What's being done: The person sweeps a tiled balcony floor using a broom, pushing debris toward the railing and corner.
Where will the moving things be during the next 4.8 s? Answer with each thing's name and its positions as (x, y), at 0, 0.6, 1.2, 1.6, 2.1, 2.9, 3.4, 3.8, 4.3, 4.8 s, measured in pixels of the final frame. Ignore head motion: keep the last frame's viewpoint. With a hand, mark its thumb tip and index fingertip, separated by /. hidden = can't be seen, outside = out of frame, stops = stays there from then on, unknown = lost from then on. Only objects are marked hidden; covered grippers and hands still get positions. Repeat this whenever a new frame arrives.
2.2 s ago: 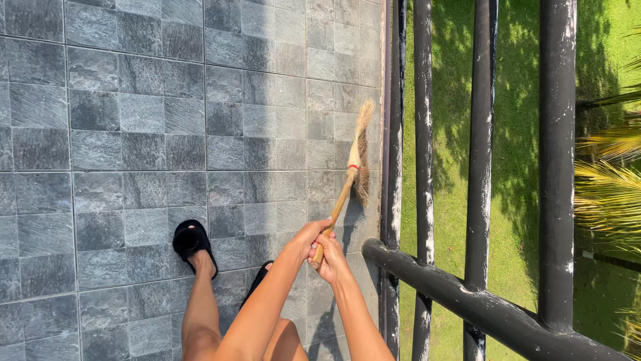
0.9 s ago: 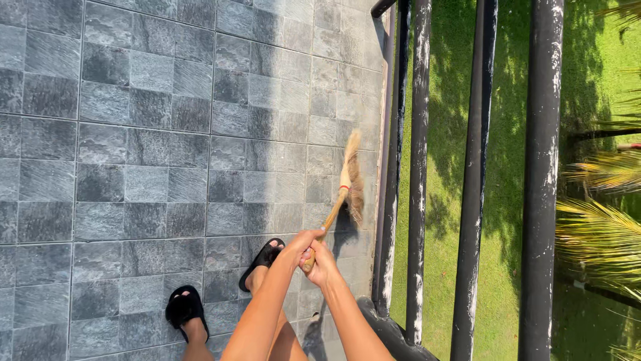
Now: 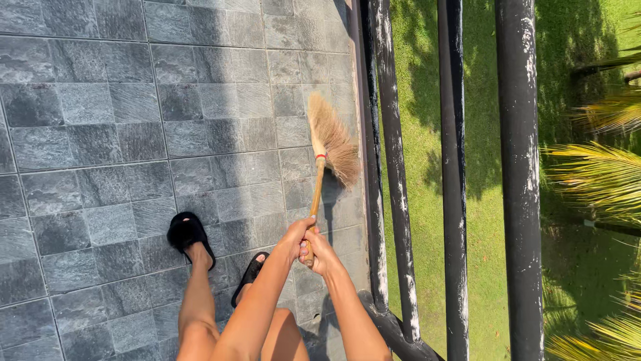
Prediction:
straw broom with wooden handle: (320, 160) (45, 64) (295, 50) outside outside outside outside (188, 22) outside outside
left hand: (315, 219)/(316, 234) (156, 160)/(167, 154) (291, 113)/(295, 123) (310, 97)/(313, 93) (360, 77)/(370, 82) (335, 81)/(343, 91) (285, 58)/(292, 63) (214, 83)/(230, 94) (112, 27)/(121, 38) outside
right hand: (300, 230)/(303, 237) (173, 185)/(180, 188) (280, 113)/(282, 118) (311, 110)/(314, 119) (367, 93)/(369, 96) (329, 92)/(330, 98) (283, 80)/(282, 86) (206, 90)/(208, 95) (105, 61)/(118, 60) outside

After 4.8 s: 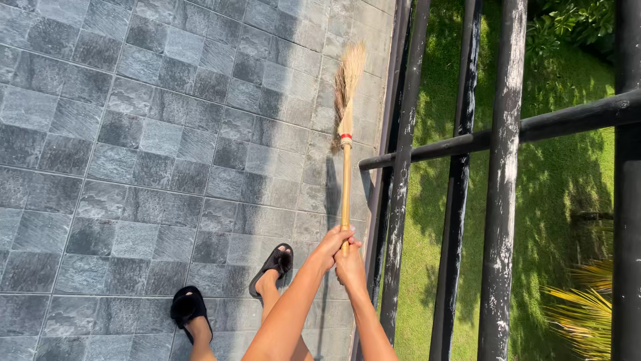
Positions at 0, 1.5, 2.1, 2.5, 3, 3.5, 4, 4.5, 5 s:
straw broom with wooden handle: (346, 140) (347, 87) (360, 90) (318, 80) (310, 68) (335, 9) (352, 34) (363, 43) (351, 31)
left hand: (350, 232)/(351, 227) (359, 172)/(361, 172) (363, 165)/(370, 171) (341, 143)/(341, 151) (316, 119)/(320, 127) (356, 94)/(359, 99) (379, 109)/(378, 115) (371, 111)/(370, 117) (352, 92)/(349, 100)
right hand: (335, 244)/(339, 248) (352, 187)/(355, 186) (353, 178)/(355, 177) (340, 154)/(343, 147) (309, 131)/(309, 134) (347, 112)/(349, 113) (380, 119)/(380, 116) (366, 121)/(370, 116) (346, 88)/(350, 86)

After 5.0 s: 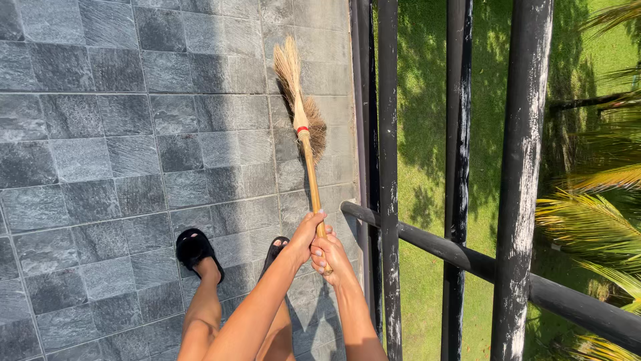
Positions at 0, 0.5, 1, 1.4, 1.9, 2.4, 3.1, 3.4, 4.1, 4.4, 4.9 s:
straw broom with wooden handle: (303, 133) (299, 154) (174, 80) (138, 124) (146, 31) (277, 73) outside (245, 10) outside outside outside
left hand: (321, 214)/(320, 219) (305, 210)/(310, 219) (241, 202)/(254, 202) (183, 197)/(198, 200) (223, 163)/(237, 162) (291, 140)/(299, 147) (291, 81)/(300, 88) (267, 87)/(266, 100) outside/(214, 5) outside/(283, 13) outside
right hand: (315, 241)/(320, 235) (294, 235)/(301, 229) (232, 244)/(234, 233) (177, 233)/(178, 232) (219, 205)/(220, 205) (291, 160)/(293, 163) (285, 113)/(288, 115) (256, 114)/(254, 115) (189, 24)/(195, 20) (262, 23)/(258, 25) outside

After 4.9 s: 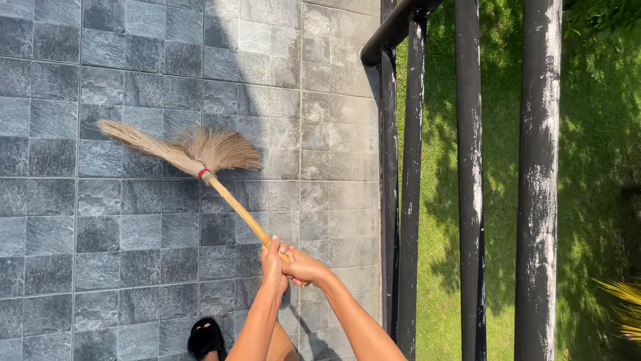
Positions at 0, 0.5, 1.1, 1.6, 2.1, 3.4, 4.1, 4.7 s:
straw broom with wooden handle: (206, 175) (338, 119) (225, 121) (344, 112) (346, 100) (291, 36) (25, 68) (284, 26)
left hand: (276, 238)/(277, 243) (332, 197)/(337, 196) (305, 202)/(312, 201) (328, 176)/(335, 182) (332, 175)/(340, 184) (314, 129)/(320, 134) (144, 134)/(153, 138) (292, 88)/(297, 99)
right hand: (281, 269)/(281, 270) (332, 209)/(330, 209) (303, 233)/(303, 230) (343, 185)/(344, 187) (333, 172)/(335, 176) (302, 147)/(303, 150) (131, 153)/(139, 155) (288, 100)/(289, 109)

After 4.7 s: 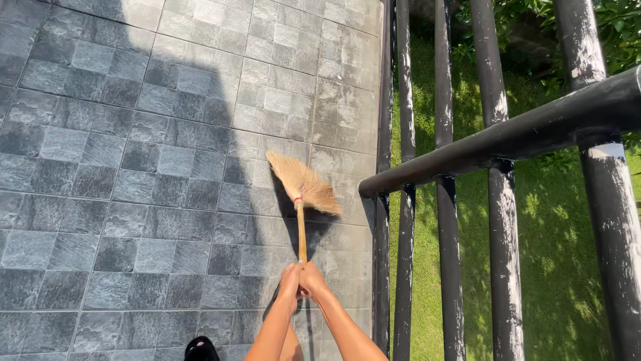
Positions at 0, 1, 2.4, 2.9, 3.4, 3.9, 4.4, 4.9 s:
straw broom with wooden handle: (298, 203) (353, 139) (326, 117) (263, 111) (327, 75) (242, 52) (353, 78) (318, 35)
left hand: (302, 262)/(305, 268) (356, 215)/(352, 219) (328, 190)/(339, 201) (278, 167)/(282, 175) (314, 146)/(318, 155) (301, 116)/(303, 120) (353, 124)/(361, 131) (338, 98)/(345, 104)
right hand: (296, 265)/(296, 271) (378, 217)/(380, 215) (320, 211)/(323, 210) (272, 184)/(277, 178) (298, 164)/(301, 162) (305, 131)/(306, 130) (355, 126)/(353, 125) (334, 105)/(338, 106)

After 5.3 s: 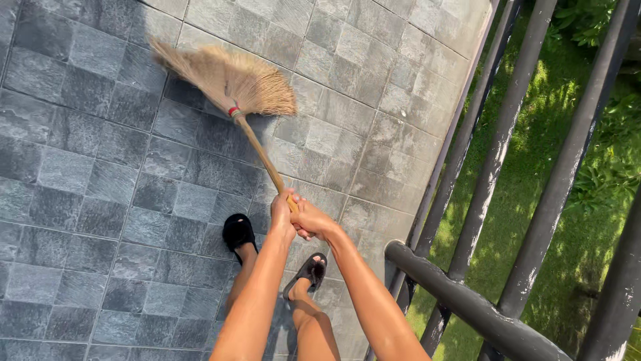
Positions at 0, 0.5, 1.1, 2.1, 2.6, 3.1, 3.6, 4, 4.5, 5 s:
straw broom with wooden handle: (236, 114) (298, 72) (252, 55) (463, 62) (405, 42) outside outside outside outside outside
left hand: (290, 189)/(292, 196) (313, 177)/(323, 184) (314, 178)/(315, 177) (435, 159)/(434, 172) (405, 148)/(403, 161) (326, 79)/(334, 90) (367, 44)/(365, 53) (410, 57)/(402, 58) (481, 64)/(467, 60) (494, 48)/(488, 65)
right hand: (289, 220)/(294, 219) (299, 208)/(303, 207) (299, 207)/(308, 203) (426, 180)/(429, 180) (402, 172)/(409, 168) (328, 97)/(331, 96) (346, 75)/(348, 78) (411, 72)/(412, 75) (479, 56)/(487, 50) (497, 62)/(491, 60)

